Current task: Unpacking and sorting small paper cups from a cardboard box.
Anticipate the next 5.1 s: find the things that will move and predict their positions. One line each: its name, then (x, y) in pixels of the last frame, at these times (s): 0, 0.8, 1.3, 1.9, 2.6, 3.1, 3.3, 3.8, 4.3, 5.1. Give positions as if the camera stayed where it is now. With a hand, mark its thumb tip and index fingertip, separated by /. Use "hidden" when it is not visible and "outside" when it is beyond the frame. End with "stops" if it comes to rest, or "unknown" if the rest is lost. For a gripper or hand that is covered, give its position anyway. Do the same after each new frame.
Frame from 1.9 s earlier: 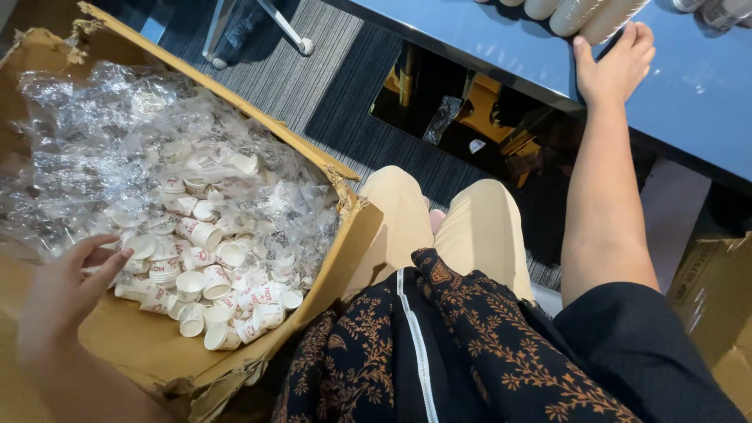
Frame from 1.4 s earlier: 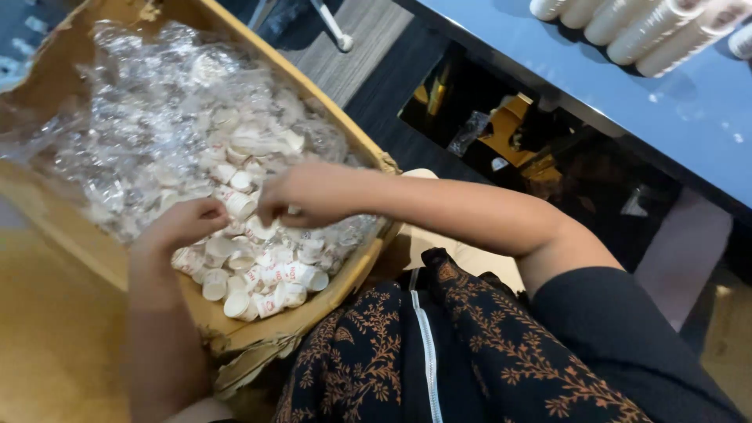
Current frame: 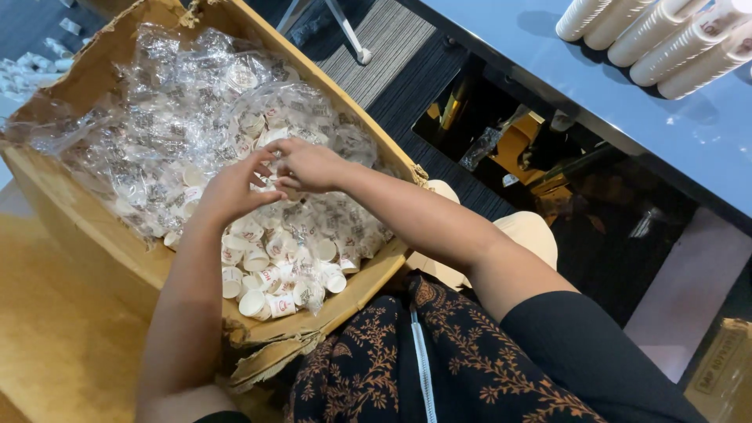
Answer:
short stack of nested paper cups: hidden hidden (259, 173) (237, 154) (222, 154) (227, 154) (238, 161) (222, 155) (220, 153) (209, 151)
small white paper cup with red print: hidden hidden hidden hidden hidden hidden hidden (268, 176) (250, 111) hidden
clear printed plastic bag: (335, 217) (335, 217) (335, 217) (335, 217) (335, 217) (335, 217) (335, 217) (335, 217) (335, 217) (335, 197)
left hand: (281, 201)/(268, 160) (203, 157)/(191, 117) (281, 199)/(267, 155) (260, 168)/(245, 138) (251, 157)/(224, 146) (251, 159)/(230, 140) (259, 175)/(243, 154) (241, 169)/(224, 142) (247, 160)/(221, 127) (243, 149)/(210, 137)
right hand: (279, 185)/(283, 183) (307, 202)/(289, 197) (263, 187)/(260, 158) (251, 151)/(250, 137) (318, 239)/(301, 230) (309, 268)/(284, 256) (320, 265)/(289, 257) (270, 196)/(286, 188) (250, 136)/(254, 116) (338, 239)/(319, 226)

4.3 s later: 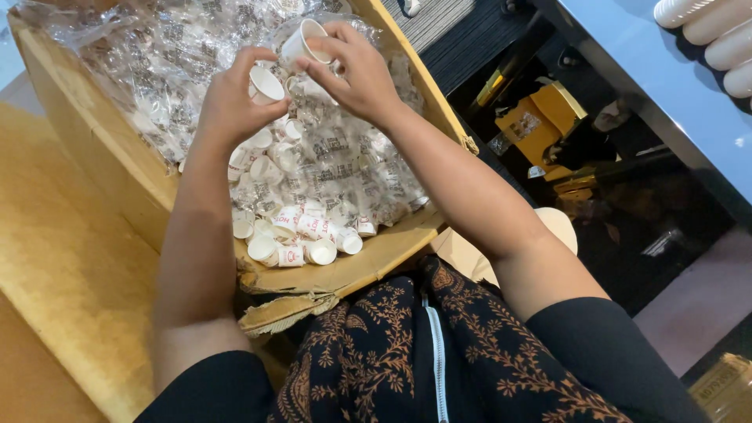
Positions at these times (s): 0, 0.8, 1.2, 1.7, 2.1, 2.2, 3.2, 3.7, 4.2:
short stack of nested paper cups: (264, 86) (253, 81) (256, 82) (263, 83) (262, 84) (262, 84) (251, 80) (282, 95) (286, 109)
small white paper cup with red print: hidden hidden hidden hidden hidden hidden (317, 110) (306, 81) (307, 98)
clear printed plastic bag: (347, 165) (369, 158) (362, 188) (363, 200) (362, 201) (363, 201) (359, 191) stops
left hand: (290, 100)/(270, 58) (289, 87)/(256, 67) (291, 90)/(259, 69) (296, 96)/(267, 71) (295, 96)/(268, 72) (294, 96)/(267, 72) (283, 89)/(257, 65) (306, 119)/(297, 61) (308, 133)/(306, 70)
right hand: (302, 73)/(307, 52) (360, 202)/(341, 185) (335, 162)/(336, 130) (342, 186)/(337, 156) (358, 166)/(359, 155) (353, 160)/(354, 148) (324, 100)/(318, 95) (314, 74)/(300, 65) (317, 101)/(316, 94)

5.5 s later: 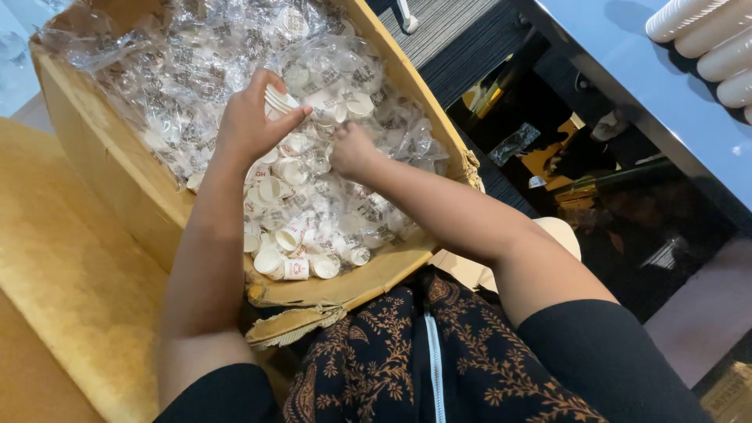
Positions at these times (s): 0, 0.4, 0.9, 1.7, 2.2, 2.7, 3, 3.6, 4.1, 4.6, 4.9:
short stack of nested paper cups: (277, 103) (278, 101) (278, 106) (291, 116) (275, 104) (285, 109) (279, 102) (283, 106) (283, 104) (286, 109) (281, 106)
left hand: (307, 111)/(279, 92) (307, 111)/(279, 90) (306, 119)/(287, 91) (313, 133)/(309, 92) (304, 115)/(281, 92) (311, 122)/(294, 85) (309, 116)/(291, 64) (311, 116)/(288, 94) (308, 115)/(288, 87) (315, 120)/(294, 92) (309, 118)/(287, 89)
right hand: (338, 170)/(348, 168) (339, 145)/(346, 148) (331, 132)/(340, 132) (297, 121)/(304, 133) (341, 161)/(333, 162) (325, 94)/(318, 62) (305, 98)/(301, 62) (304, 99)/(295, 61) (354, 176)/(338, 170) (347, 185)/(349, 180) (352, 175)/(349, 166)

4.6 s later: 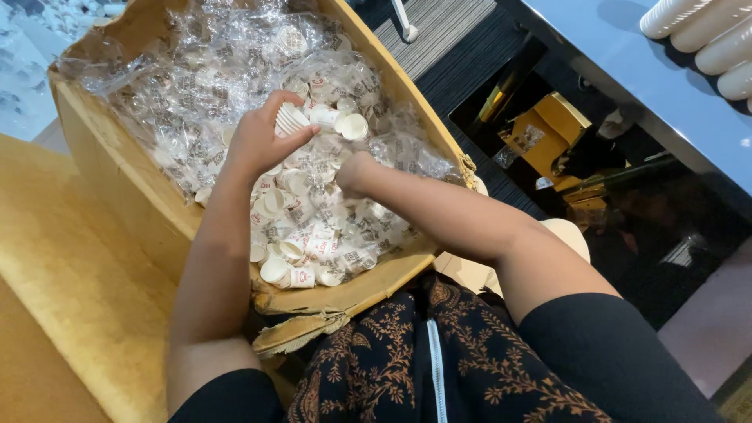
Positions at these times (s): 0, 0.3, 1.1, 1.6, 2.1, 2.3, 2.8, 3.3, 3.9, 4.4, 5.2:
short stack of nested paper cups: (289, 121) (284, 118) (287, 125) (306, 151) (306, 149) (302, 151) (297, 130) (307, 150) (305, 158) (295, 134) (296, 139)
small white paper cup with red print: hidden hidden hidden hidden hidden hidden hidden hidden (334, 123) (320, 114) hidden
left hand: (316, 131)/(296, 104) (311, 129)/(290, 102) (316, 137)/(302, 89) (322, 172)/(320, 145) (326, 168)/(320, 143) (321, 171)/(315, 143) (319, 148)/(303, 117) (323, 171)/(321, 141) (319, 177)/(312, 151) (315, 155)/(305, 110) (316, 159)/(310, 127)
right hand: (352, 193)/(354, 188) (356, 182)/(353, 173) (297, 113)/(294, 125) (346, 187)/(354, 180) (370, 218)/(358, 208) (339, 157)/(340, 152) (309, 112)/(320, 133) (328, 173)/(337, 165) (340, 160)/(344, 131) (324, 137)/(319, 99) (344, 151)/(333, 133)

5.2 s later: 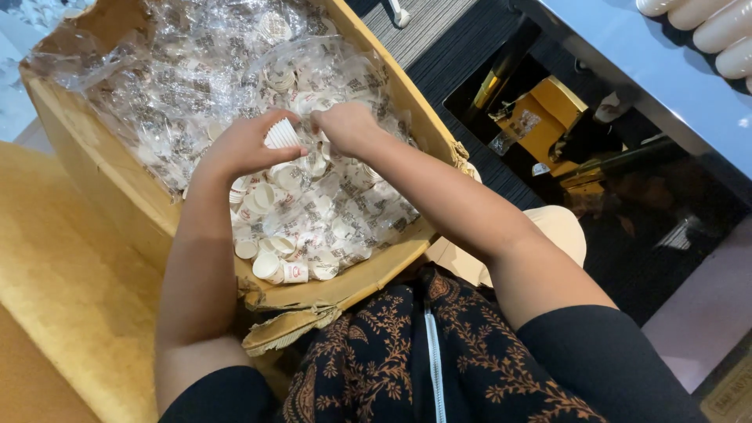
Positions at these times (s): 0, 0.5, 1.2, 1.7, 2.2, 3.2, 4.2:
short stack of nested paper cups: (281, 136) (288, 136) (288, 131) (285, 132) (279, 122) (294, 163) (284, 126)
left hand: (302, 156)/(296, 123) (306, 157)/(297, 115) (311, 150)/(298, 114) (310, 151)/(295, 117) (301, 146)/(282, 107) (307, 189)/(304, 166) (300, 149)/(291, 88)
right hand: (333, 147)/(320, 129) (286, 122)/(271, 100) (342, 177)/(340, 146) (339, 175)/(339, 169) (293, 96)/(309, 101) (343, 157)/(344, 155) (302, 98)/(315, 127)

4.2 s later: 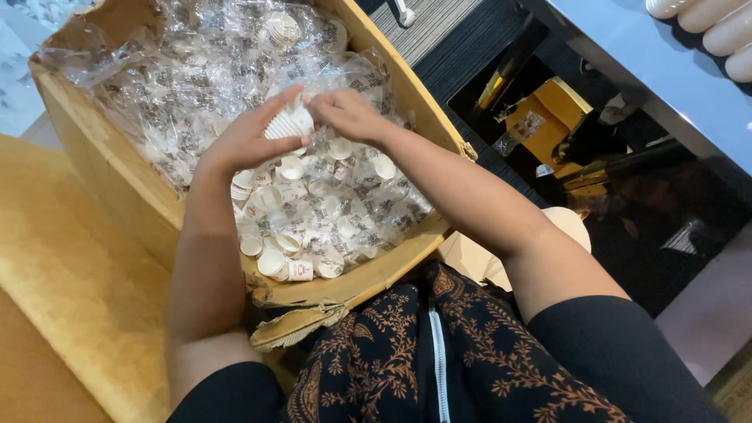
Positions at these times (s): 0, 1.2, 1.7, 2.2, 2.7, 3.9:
short stack of nested paper cups: (289, 122) (298, 156) (290, 150) (297, 153) (288, 126) (294, 136)
clear printed plastic bag: (358, 206) (360, 184) (372, 176) (370, 185) stops
left hand: (305, 146)/(296, 85) (313, 175)/(301, 139) (307, 169)/(289, 147) (309, 169)/(296, 139) (310, 141)/(293, 110) (313, 153)/(300, 126)
right hand: (307, 95)/(319, 124) (336, 141)/(331, 128) (354, 115)/(346, 104) (332, 123)/(319, 97) (314, 107)/(308, 68) (319, 114)/(305, 79)

